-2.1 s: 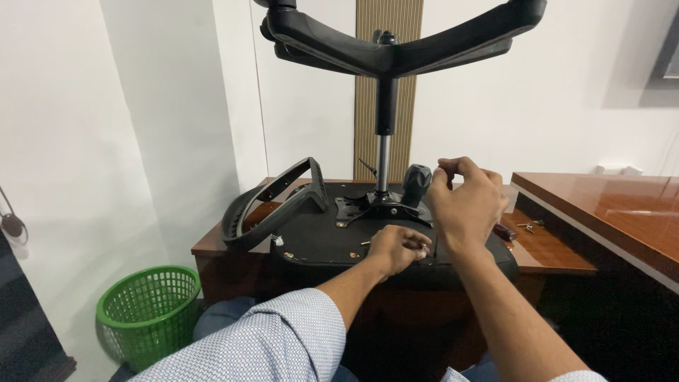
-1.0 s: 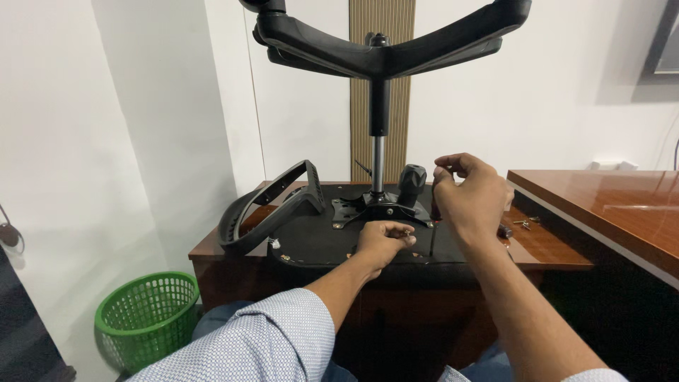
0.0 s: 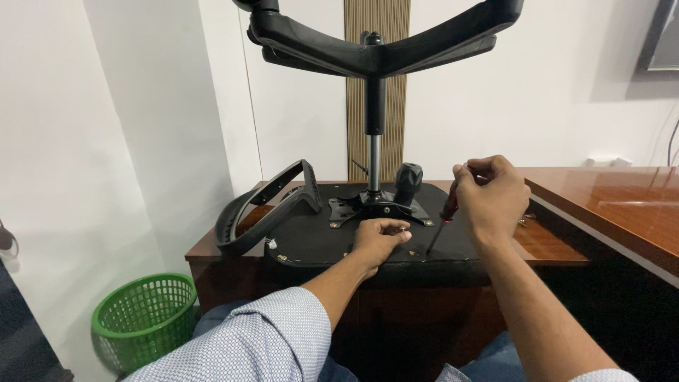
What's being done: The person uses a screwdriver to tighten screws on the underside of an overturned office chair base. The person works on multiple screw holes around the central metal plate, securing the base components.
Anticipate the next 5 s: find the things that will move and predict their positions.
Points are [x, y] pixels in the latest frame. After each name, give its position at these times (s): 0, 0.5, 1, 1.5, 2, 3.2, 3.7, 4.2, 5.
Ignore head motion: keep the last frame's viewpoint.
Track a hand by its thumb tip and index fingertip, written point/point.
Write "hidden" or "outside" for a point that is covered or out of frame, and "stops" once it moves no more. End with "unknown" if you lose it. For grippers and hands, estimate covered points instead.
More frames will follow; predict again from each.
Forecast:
red-handled screwdriver: [446, 213] [433, 217] [433, 220] [410, 199] [301, 197] [273, 202] [273, 200] [271, 203] [276, 198]
long metal screw: [403, 231] [401, 208] [361, 237] stops
left hand: [408, 236]/[409, 226] [393, 219]/[390, 208] [360, 233]/[360, 228] [291, 223]/[295, 215] [276, 235]/[289, 226] [285, 243]/[285, 236] stops
right hand: [461, 171]/[469, 171] [434, 170]/[443, 172] [437, 172]/[447, 175] [419, 153]/[427, 154] [298, 152]/[307, 150] [264, 155]/[274, 156] [262, 162]/[272, 155] [253, 163]/[272, 160] [266, 159]/[278, 157]

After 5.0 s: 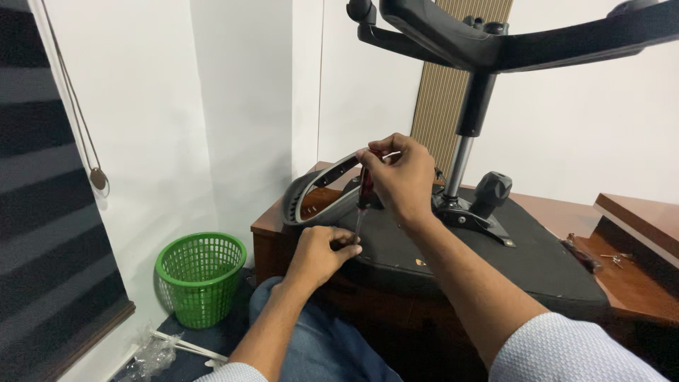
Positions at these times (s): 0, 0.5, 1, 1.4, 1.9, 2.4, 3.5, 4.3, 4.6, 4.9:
right hand: [363, 155]/[373, 154] [362, 153]/[377, 158] [376, 155]/[377, 151] [382, 153]/[384, 142] [378, 151]/[381, 143] [361, 154]/[369, 156] [372, 154]/[377, 152] [379, 151]/[381, 145] [371, 157]/[375, 151] [370, 155]/[373, 150]

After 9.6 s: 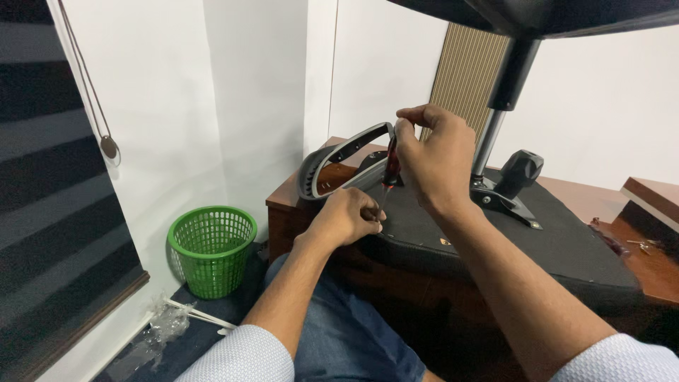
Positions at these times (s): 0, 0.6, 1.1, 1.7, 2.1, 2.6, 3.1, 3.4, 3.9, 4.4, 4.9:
right hand: [404, 128]/[402, 123] [398, 129]/[396, 122] [398, 125]/[395, 120] [393, 120]/[395, 116] [394, 118]/[398, 101] [390, 126]/[394, 122] [384, 118]/[397, 120] [392, 119]/[393, 117] [395, 117]/[400, 102] [390, 124]/[394, 120] [395, 127]/[398, 125]

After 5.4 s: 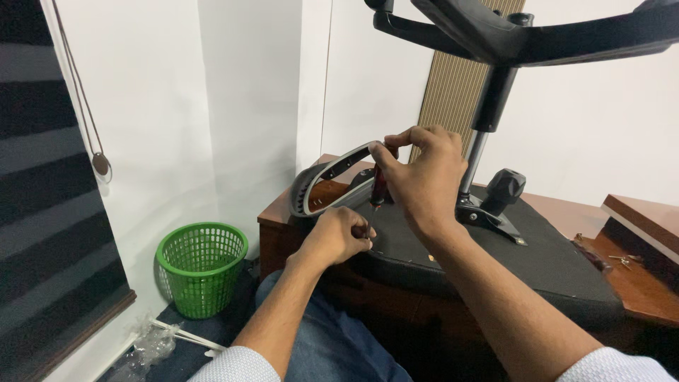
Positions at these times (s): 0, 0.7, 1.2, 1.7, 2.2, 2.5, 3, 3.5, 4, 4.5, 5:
left hand: [369, 246]/[367, 238] [368, 245]/[366, 239] [368, 245]/[368, 237] [369, 245]/[367, 238] [369, 244]/[368, 237] [370, 245]/[369, 236] [365, 246]/[371, 232] [365, 246]/[374, 232] [364, 247]/[372, 232] [364, 246]/[374, 232] [353, 239]/[361, 229]
right hand: [376, 152]/[393, 151] [383, 147]/[386, 144] [386, 153]/[395, 151] [377, 144]/[387, 143] [370, 144]/[382, 142] [381, 141]/[385, 129] [378, 145]/[385, 140] [369, 139]/[382, 140] [365, 137]/[381, 138] [376, 148]/[380, 140] [384, 149]/[380, 142]

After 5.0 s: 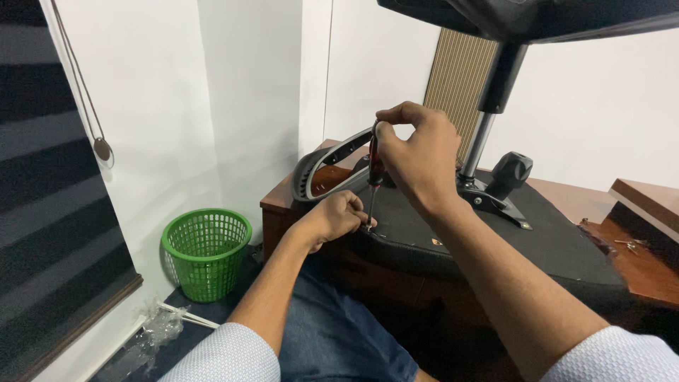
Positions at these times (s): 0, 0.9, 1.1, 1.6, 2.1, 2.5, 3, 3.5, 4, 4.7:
left hand: [356, 224]/[364, 213] [357, 217]/[353, 232] stops
right hand: [389, 130]/[384, 123] [381, 117]/[386, 106] [381, 128]/[380, 124] [385, 125]/[383, 119] [380, 126]/[379, 118] [380, 121]/[382, 112] [382, 127]/[384, 123] [374, 116]/[384, 116] [373, 124]/[390, 123] [380, 120]/[390, 123]

